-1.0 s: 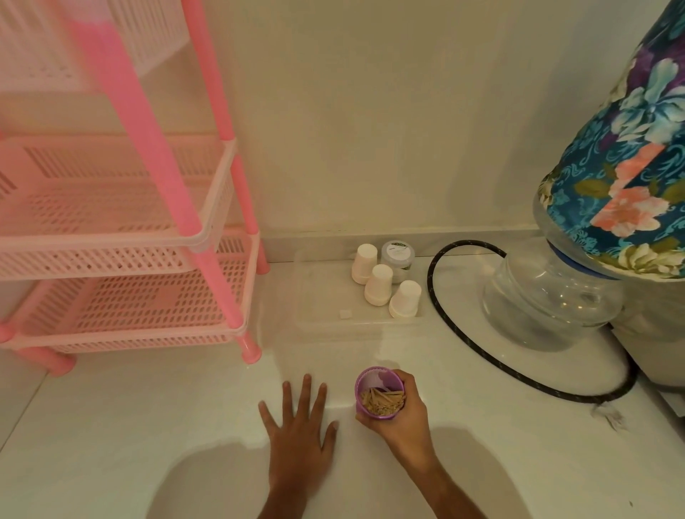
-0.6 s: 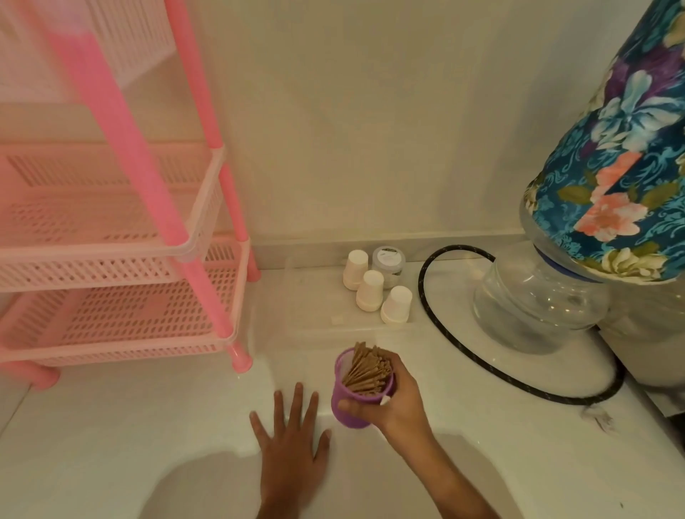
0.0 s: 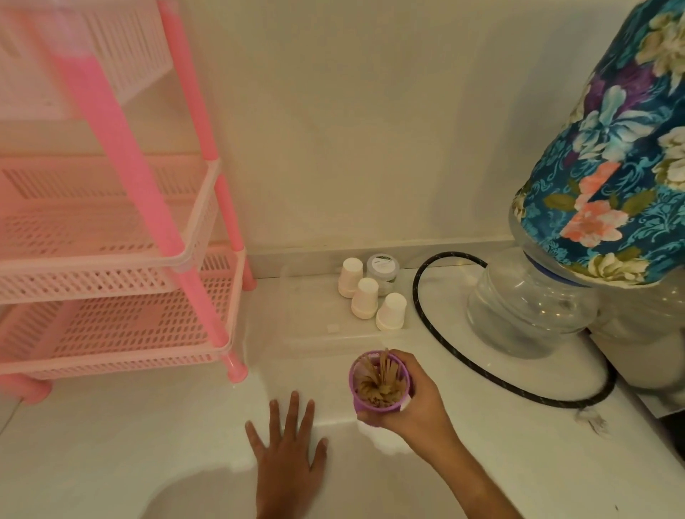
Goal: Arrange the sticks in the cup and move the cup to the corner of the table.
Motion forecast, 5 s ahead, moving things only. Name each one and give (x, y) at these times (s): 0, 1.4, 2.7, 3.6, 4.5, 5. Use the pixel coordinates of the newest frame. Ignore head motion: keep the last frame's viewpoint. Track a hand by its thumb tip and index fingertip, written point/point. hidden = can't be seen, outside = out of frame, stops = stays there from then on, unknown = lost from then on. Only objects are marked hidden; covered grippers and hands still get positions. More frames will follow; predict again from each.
purple plastic cup with wooden sticks: (379, 384) (364, 358) (371, 379) (362, 388) (316, 288) (313, 286)
left hand: (326, 449)/(313, 412) (324, 444)/(311, 406) (321, 441)/(309, 404) (324, 447)/(309, 414) (294, 394)/(314, 395) (297, 387)/(308, 385)
right hand: (356, 422)/(380, 358) (335, 393)/(358, 348) (345, 408)/(374, 360) (339, 421)/(363, 363) (300, 299)/(323, 277) (299, 296)/(321, 278)

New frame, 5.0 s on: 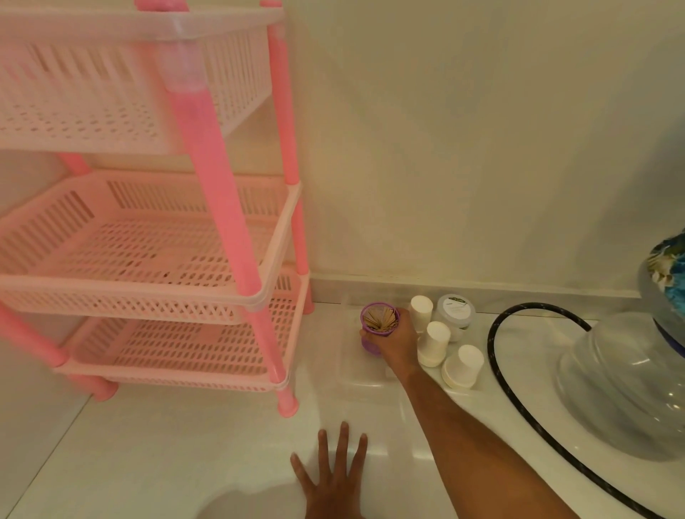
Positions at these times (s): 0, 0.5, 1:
left hand: (352, 441)/(361, 435) (326, 404)/(335, 393) (365, 418)/(360, 403)
right hand: (362, 334)/(387, 316) (357, 329)/(382, 311) (390, 391)/(400, 374)

